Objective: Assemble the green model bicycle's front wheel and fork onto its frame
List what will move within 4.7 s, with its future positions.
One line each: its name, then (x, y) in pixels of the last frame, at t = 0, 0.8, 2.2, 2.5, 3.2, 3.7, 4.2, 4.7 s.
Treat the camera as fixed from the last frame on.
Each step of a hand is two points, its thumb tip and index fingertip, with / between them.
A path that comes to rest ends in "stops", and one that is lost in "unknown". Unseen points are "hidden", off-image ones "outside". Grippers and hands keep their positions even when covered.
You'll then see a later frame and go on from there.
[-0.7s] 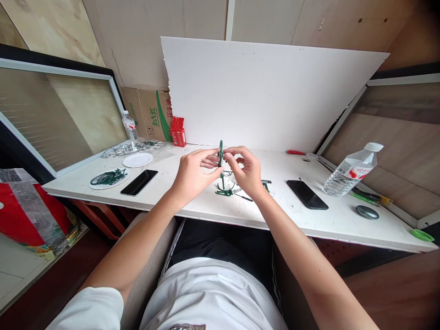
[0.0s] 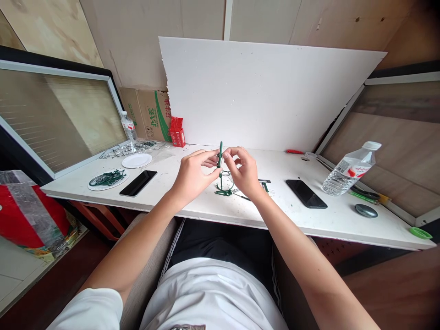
green model bicycle frame with front wheel: (221, 160) (215, 151) (218, 158) (216, 159) (211, 170) (209, 172) (207, 175) (206, 175)
left hand: (222, 169)/(224, 153) (214, 162)/(209, 149) (153, 170)/(140, 172) unknown
right hand: (225, 154)/(223, 157) (224, 161)/(220, 154) (228, 156)/(226, 161) (228, 157)/(226, 161) (220, 166)/(220, 171) (219, 170)/(220, 173) (215, 173)/(217, 175) (220, 171)/(215, 177)

